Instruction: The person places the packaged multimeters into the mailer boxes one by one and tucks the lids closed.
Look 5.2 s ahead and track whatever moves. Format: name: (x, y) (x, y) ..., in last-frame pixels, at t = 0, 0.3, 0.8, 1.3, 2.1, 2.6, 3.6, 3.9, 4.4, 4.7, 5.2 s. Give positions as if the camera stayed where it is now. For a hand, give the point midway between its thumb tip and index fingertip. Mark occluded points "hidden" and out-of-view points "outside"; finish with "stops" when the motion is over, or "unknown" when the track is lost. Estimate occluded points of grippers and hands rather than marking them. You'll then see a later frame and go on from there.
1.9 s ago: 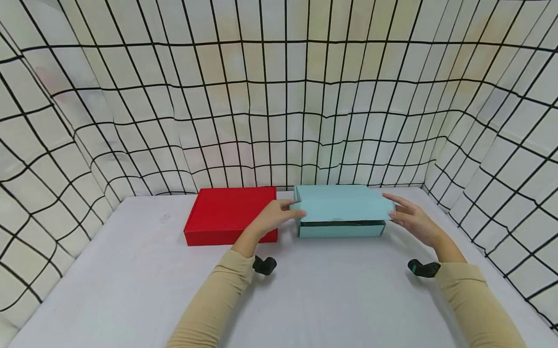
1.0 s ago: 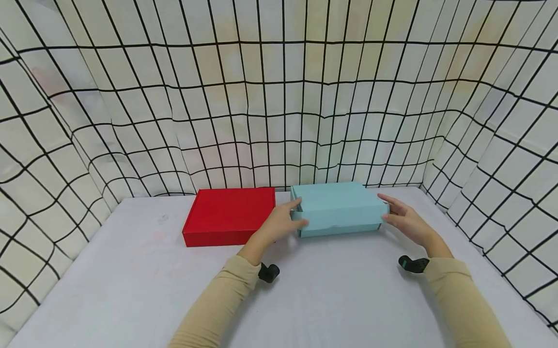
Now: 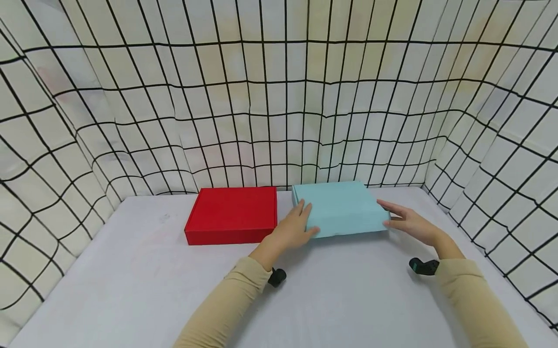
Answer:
right hand: (368, 211) (372, 219) (375, 225) (372, 225) (373, 227) (373, 227) (373, 222) (371, 217) (365, 214) stops

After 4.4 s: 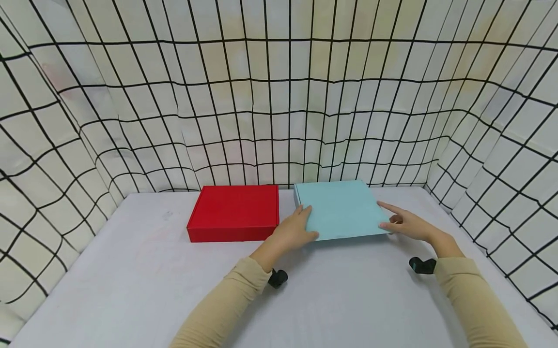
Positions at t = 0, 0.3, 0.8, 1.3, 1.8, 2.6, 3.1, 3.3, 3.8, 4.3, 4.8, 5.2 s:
left hand: (303, 219) (294, 224) (292, 234) (294, 234) (296, 234) (297, 231) (298, 229) (297, 226) (308, 219) (314, 220) stops
right hand: (367, 213) (366, 213) (367, 213) (367, 213) (367, 213) (367, 212) (366, 213) (366, 213) (358, 214) (348, 215) stops

